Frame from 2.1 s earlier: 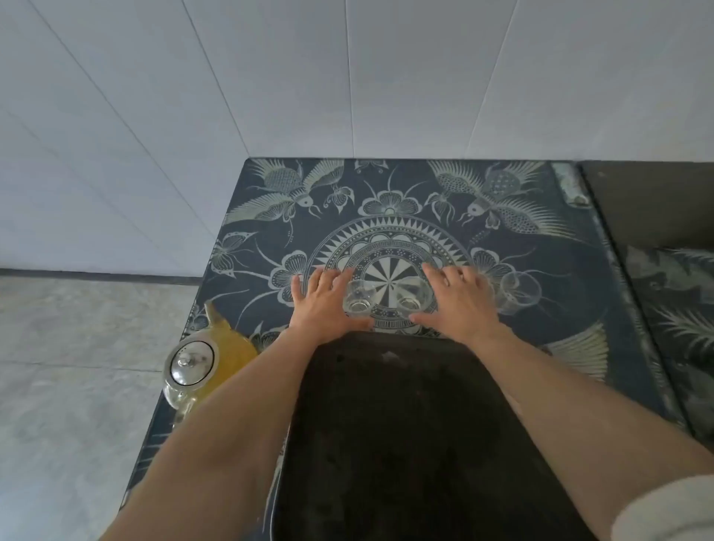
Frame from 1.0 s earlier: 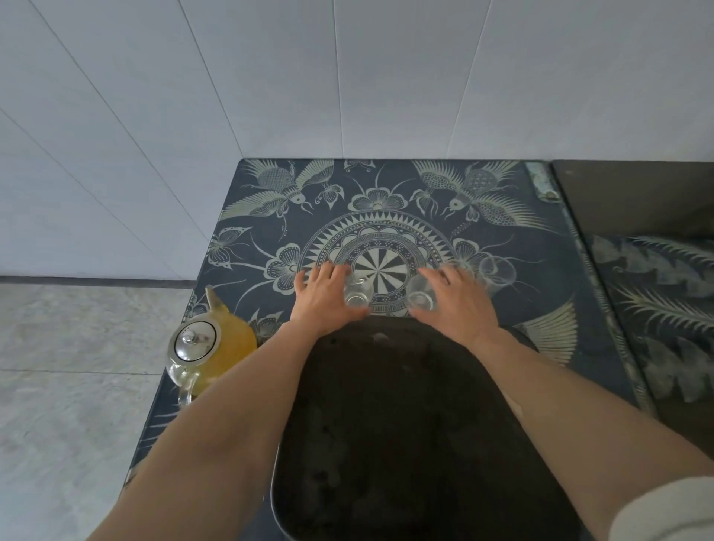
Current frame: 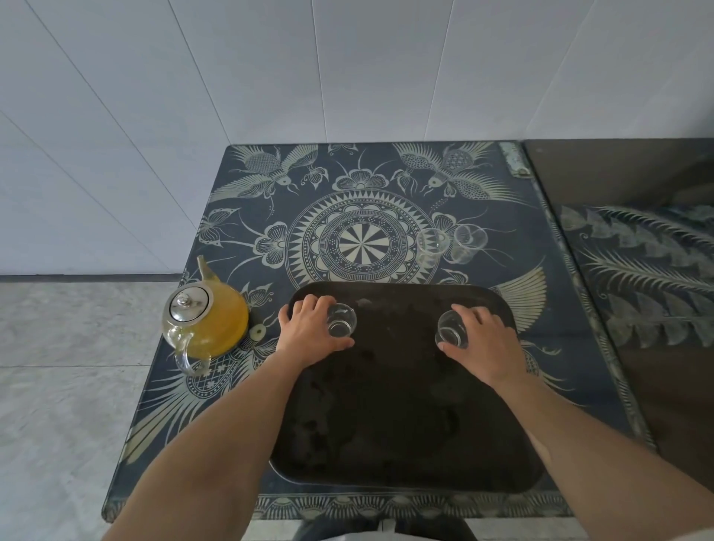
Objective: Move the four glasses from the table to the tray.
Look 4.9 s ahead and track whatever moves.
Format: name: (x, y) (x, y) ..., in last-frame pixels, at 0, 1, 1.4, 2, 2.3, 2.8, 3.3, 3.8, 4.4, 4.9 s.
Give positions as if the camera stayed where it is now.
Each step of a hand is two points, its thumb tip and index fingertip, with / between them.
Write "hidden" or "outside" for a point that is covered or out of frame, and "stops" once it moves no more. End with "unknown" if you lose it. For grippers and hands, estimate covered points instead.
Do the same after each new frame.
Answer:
clear plastic cup: (431, 245) (431, 245) (431, 245) (431, 245) (431, 245) (433, 240) (428, 243) (418, 270) (398, 342) (365, 392)
clear plastic cup: (466, 243) (466, 243) (466, 243) (466, 243) (466, 243) (466, 242) (477, 247) (500, 269) (500, 349) (472, 399)
left hand: (354, 340)/(334, 301) (375, 315)/(345, 276) (410, 284)/(380, 246) (442, 261)/(419, 222) (445, 259)/(426, 222) (442, 255)/(424, 224) (440, 259)/(418, 222) (433, 288)/(404, 249) (413, 366)/(387, 318) (382, 415)/(357, 363)
right hand: (438, 343)/(455, 304) (443, 327)/(464, 286) (470, 293)/(492, 259) (468, 257)/(487, 221) (462, 251)/(478, 217) (459, 250)/(470, 220) (470, 257)/(483, 224) (492, 284)/(504, 249) (485, 364)/(508, 322) (457, 412)/(478, 366)

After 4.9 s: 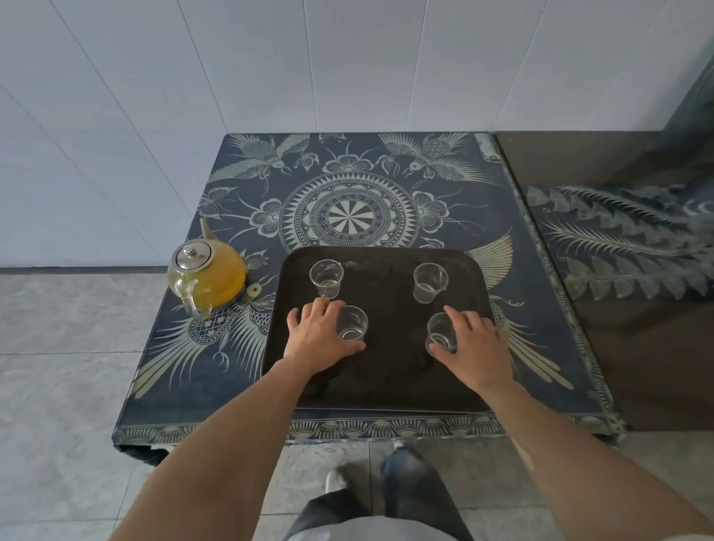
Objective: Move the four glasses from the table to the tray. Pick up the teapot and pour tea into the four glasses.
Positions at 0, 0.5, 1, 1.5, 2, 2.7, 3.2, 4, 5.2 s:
clear plastic cup: (350, 325) (338, 339) (335, 341) (334, 342) stops
clear plastic cup: (443, 331) (432, 343) (432, 345) (432, 345) (427, 343) stops
left hand: (365, 342)/(343, 303) (351, 359)/(332, 318) (347, 362)/(329, 321) (345, 364)/(326, 318) (326, 340)/(296, 302) (208, 332)/(181, 317) (196, 308)/(167, 304) (198, 294)/(200, 299) (185, 291)/(192, 315)
right hand: (429, 341)/(449, 304) (419, 355)/(435, 317) (417, 357)/(435, 318) (415, 361)/(439, 314) (390, 341)/(411, 295) (277, 291)/(289, 252) (244, 263)/(251, 232) (210, 234)/(223, 236) (213, 239)/(226, 254)

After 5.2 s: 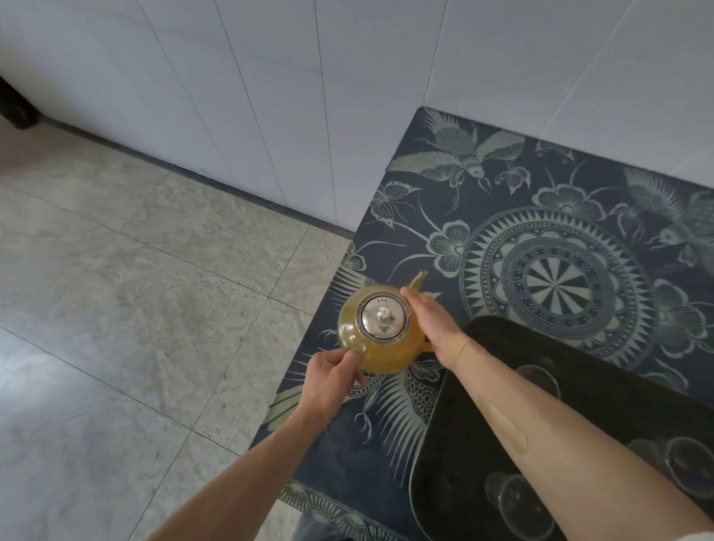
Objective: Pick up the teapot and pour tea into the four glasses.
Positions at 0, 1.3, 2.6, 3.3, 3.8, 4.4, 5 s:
glass teapot with metal lid: (382, 329) (483, 453) outside outside (425, 538) outside outside
left hand: (361, 350)/(362, 385) (440, 479)/(407, 489) outside outside outside outside outside
right hand: (402, 282)/(399, 291) (558, 473)/(543, 435) outside/(499, 505) outside/(489, 508) outside/(482, 509) outside/(475, 511) outside/(462, 515)

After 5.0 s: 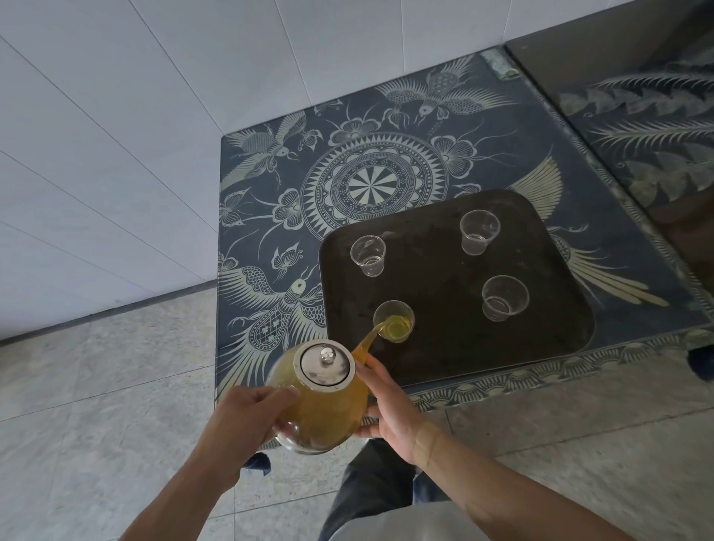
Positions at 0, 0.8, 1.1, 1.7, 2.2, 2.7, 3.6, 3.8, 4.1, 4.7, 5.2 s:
glass teapot with metal lid: (318, 395) (313, 396) (312, 398) (313, 399) (317, 399) (318, 400) (331, 395) (337, 390) (344, 381) (325, 336) (298, 295)
left hand: (297, 392)/(299, 418) (294, 397)/(287, 434) (293, 397)/(286, 441) (295, 395)/(290, 430) (297, 395)/(299, 426) (298, 396)/(297, 429) (311, 396)/(311, 423) (313, 395)/(316, 422) (313, 387)/(311, 430) (291, 346)/(285, 384) (263, 301)/(263, 337)
right hand: (352, 358)/(351, 352) (347, 360)/(346, 353) (347, 361)/(345, 356) (347, 360)/(345, 356) (350, 361)/(347, 359) (352, 365)/(350, 360) (363, 358)/(362, 353) (369, 352)/(366, 347) (373, 345)/(379, 332) (350, 298)/(358, 285) (324, 266)/(332, 258)

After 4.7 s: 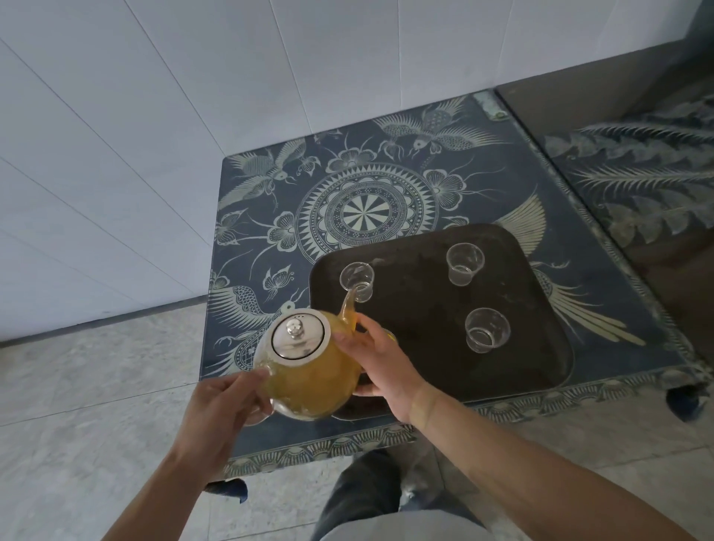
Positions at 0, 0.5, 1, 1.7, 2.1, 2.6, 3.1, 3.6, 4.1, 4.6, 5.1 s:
glass teapot with metal lid: (307, 363) (284, 320) (277, 300) (283, 299) (287, 298) (287, 298) (283, 301) (281, 308) stops
left hand: (273, 372)/(264, 411) (248, 326)/(246, 361) (248, 291)/(242, 327) (262, 287)/(253, 313) (270, 284)/(263, 307) (270, 284)/(260, 309) (268, 287)/(257, 314) (268, 290)/(256, 319) (268, 290)/(247, 321) (269, 289)/(256, 317) (266, 288)/(248, 320)
right hand: (334, 326)/(343, 312) (311, 293)/(320, 284) (304, 278)/(318, 276) (315, 282)/(323, 285) (320, 285)/(323, 287) (317, 282)/(320, 288) (314, 285)/(315, 292) (315, 292)/(313, 299) (313, 293)/(311, 302) stops

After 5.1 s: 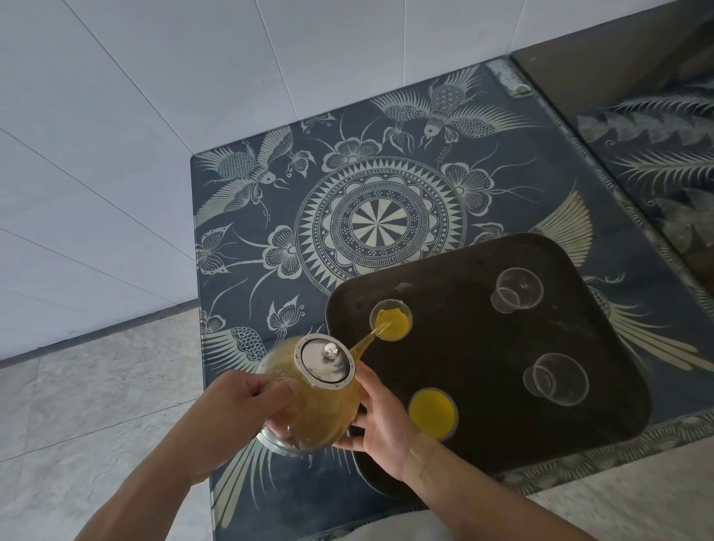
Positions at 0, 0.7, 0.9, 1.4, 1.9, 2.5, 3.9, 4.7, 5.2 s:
glass teapot with metal lid: (309, 393) (309, 393) (310, 391) (317, 381) (319, 368) (390, 342) (490, 344) (485, 342) (483, 351)
left hand: (297, 378)/(281, 428) (299, 380)/(289, 429) (298, 380)/(293, 429) (295, 379)/(291, 421) (293, 379)/(283, 419) (363, 356)/(357, 406) (487, 336)/(477, 376) (491, 328)/(484, 371) (491, 335)/(496, 375)
right hand: (350, 363)/(337, 361) (351, 361)/(339, 360) (351, 359)/(341, 357) (353, 350)/(354, 342) (362, 335)/(366, 320) (438, 311)/(435, 292) (521, 310)/(499, 310) (511, 311)/(484, 317) (504, 319)/(475, 327)

